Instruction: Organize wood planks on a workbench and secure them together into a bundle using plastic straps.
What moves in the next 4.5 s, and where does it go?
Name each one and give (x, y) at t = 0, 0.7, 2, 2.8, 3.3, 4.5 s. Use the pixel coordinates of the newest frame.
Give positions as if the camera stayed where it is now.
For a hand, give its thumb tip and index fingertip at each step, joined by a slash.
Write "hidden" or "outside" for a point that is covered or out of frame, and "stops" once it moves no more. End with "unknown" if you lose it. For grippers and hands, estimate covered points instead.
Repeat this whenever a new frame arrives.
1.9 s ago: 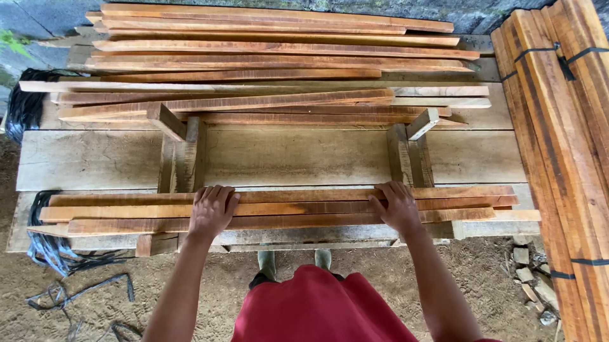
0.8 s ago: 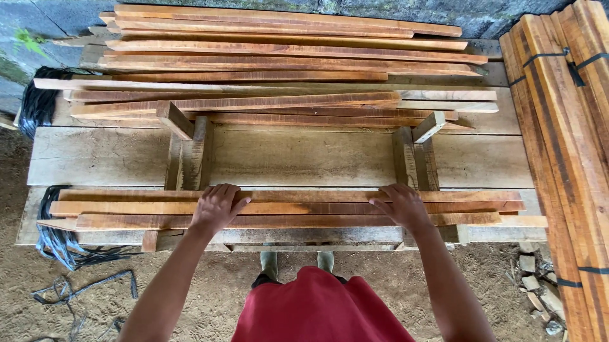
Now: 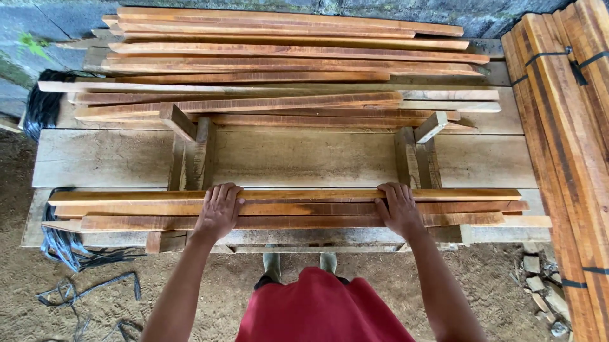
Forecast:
stack of orange-brown wood planks: (287, 196) (289, 197) (291, 195) (290, 195) (301, 197) (286, 195)
left hand: (242, 199)/(239, 190) (242, 196)/(238, 194) (241, 197)/(237, 180) (244, 191)/(239, 192) (258, 198)/(244, 196) (251, 198)/(242, 191)
right hand: (377, 199)/(379, 188) (377, 203)/(381, 192) (382, 197)/(389, 188) stops

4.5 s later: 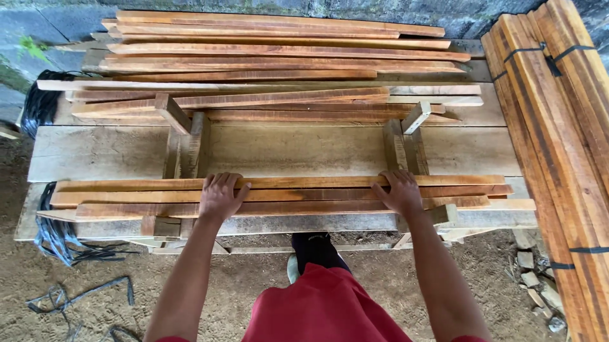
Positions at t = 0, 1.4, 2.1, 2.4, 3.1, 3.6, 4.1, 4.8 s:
stack of orange-brown wood planks: (282, 182) (288, 187) (285, 182) (284, 185) (284, 177) (281, 148) (280, 151) (285, 144)
left hand: (247, 186)/(239, 179) (293, 191)/(289, 185) (222, 182)/(215, 184) (232, 184)/(215, 189) (271, 177)/(245, 188) (268, 146)/(250, 156) (233, 130)/(219, 120) (207, 139)/(206, 145)
right hand: (373, 185)/(382, 177) (320, 189)/(328, 185) (383, 180)/(397, 180) (371, 176)/(392, 182) (348, 163)/(374, 183) (347, 134)/(365, 155) (371, 133)/(392, 122) (391, 135)/(386, 141)

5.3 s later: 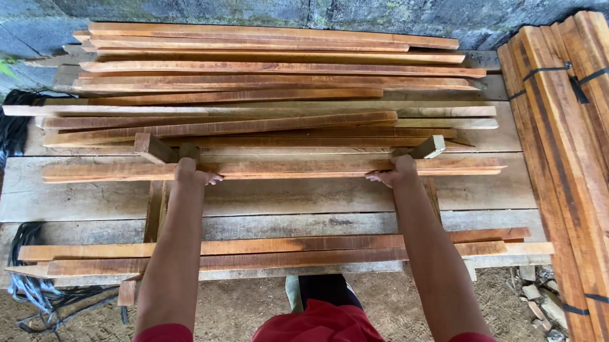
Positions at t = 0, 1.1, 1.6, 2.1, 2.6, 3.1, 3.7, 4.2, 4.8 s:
stack of orange wood planks with a dark patch: (278, 245) (278, 244) (281, 244) (280, 223) (279, 218) (281, 214) (279, 197) (281, 183) (277, 188)
left hand: (196, 155)/(195, 169) (252, 241)/(241, 240) (262, 248)/(236, 252) (258, 224)/(229, 233) (241, 199)/(227, 185) (209, 207)/(202, 222) (220, 188)/(206, 198) (208, 169)/(205, 175) (292, 202)/(292, 161)
right hand: (395, 155)/(391, 169) (367, 222)/(380, 234) (355, 238)/(376, 252) (350, 216)/(371, 232) (373, 195)/(378, 189) (409, 208)/(407, 211) (396, 184)/(391, 189) (387, 175)/(387, 179) (301, 201)/(307, 158)

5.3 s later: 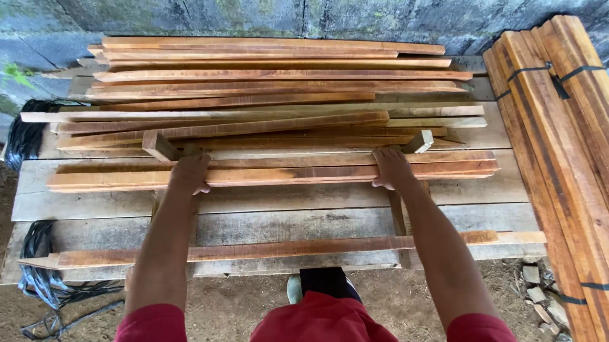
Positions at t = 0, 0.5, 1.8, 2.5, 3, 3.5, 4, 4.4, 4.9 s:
stack of brown and pale pointed wood planks: (279, 250) (279, 250) (285, 246) (279, 219) (276, 220) (276, 206) (274, 187) stops
left hand: (208, 191)/(205, 163) (203, 192)/(206, 167) (247, 258)/(245, 244) (244, 230)/(242, 215) (229, 235)/(232, 223) (223, 218)/(233, 209) (225, 198)/(230, 192) (293, 196)/(295, 158) (235, 202)/(237, 160)
right hand: (374, 186)/(375, 155) (377, 187)/(378, 161) (367, 255)/(364, 240) (358, 226)/(359, 215) (363, 225)/(365, 213) (359, 207)/(361, 200) (355, 190)/(357, 181) (302, 198)/(300, 161) (360, 196)/(357, 155)

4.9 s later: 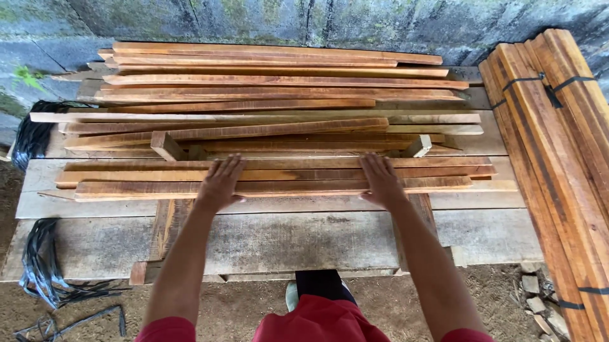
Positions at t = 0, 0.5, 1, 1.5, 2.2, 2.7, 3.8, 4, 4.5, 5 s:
stack of brown and pale pointed wood planks: (276, 188) (279, 189) (281, 190) (282, 190) (289, 190) (288, 184) (290, 187) (288, 184) (285, 189) (280, 193)
left hand: (241, 200)/(244, 160) (233, 202)/(236, 159) (231, 203)/(235, 159) (244, 197)/(237, 158) (398, 199)/(399, 157) (398, 197)/(402, 159) (391, 196)/(399, 157) (356, 196)/(358, 159) (324, 200)/(324, 158) (323, 204)/(324, 160)
right hand: (363, 198)/(360, 158) (370, 200)/(369, 158) (370, 201)/(368, 159) (374, 197)/(370, 158) (437, 198)/(438, 163) (437, 198)/(435, 157) (425, 193)/(430, 156) (425, 192)/(430, 153) (421, 197)/(428, 167) (343, 202)/(341, 160)

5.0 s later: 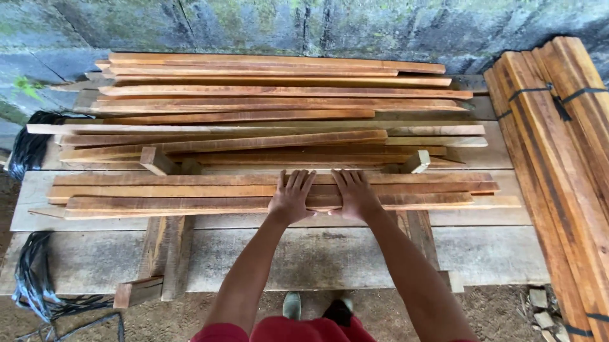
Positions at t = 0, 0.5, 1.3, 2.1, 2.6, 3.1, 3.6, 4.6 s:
stack of orange-brown wood planks: (273, 180) (260, 177) (273, 182) (252, 186) (254, 185) (256, 187) (249, 186) (235, 187)
stack of orange wood planks with a dark patch: (272, 191) (259, 188) (273, 193) (253, 196) (255, 196) (257, 196) (250, 196) (236, 197)
stack of brown and pale pointed wood planks: (270, 204) (257, 200) (273, 206) (254, 210) (256, 209) (257, 210) (250, 208) (237, 209)
left hand: (313, 216)/(314, 172) (312, 212)/(313, 172) (193, 222)/(196, 182) (188, 221)/(190, 184) (164, 218)/(159, 185) (165, 216)/(157, 184) (167, 215)/(159, 181) (166, 216)/(168, 186)
right hand: (334, 214)/(332, 172) (333, 211)/(332, 170) (247, 219)/(256, 174) (219, 222)/(224, 179) (214, 222)/(221, 177) (216, 218)/(224, 178) (215, 218)/(223, 177) (171, 218)/(180, 179)

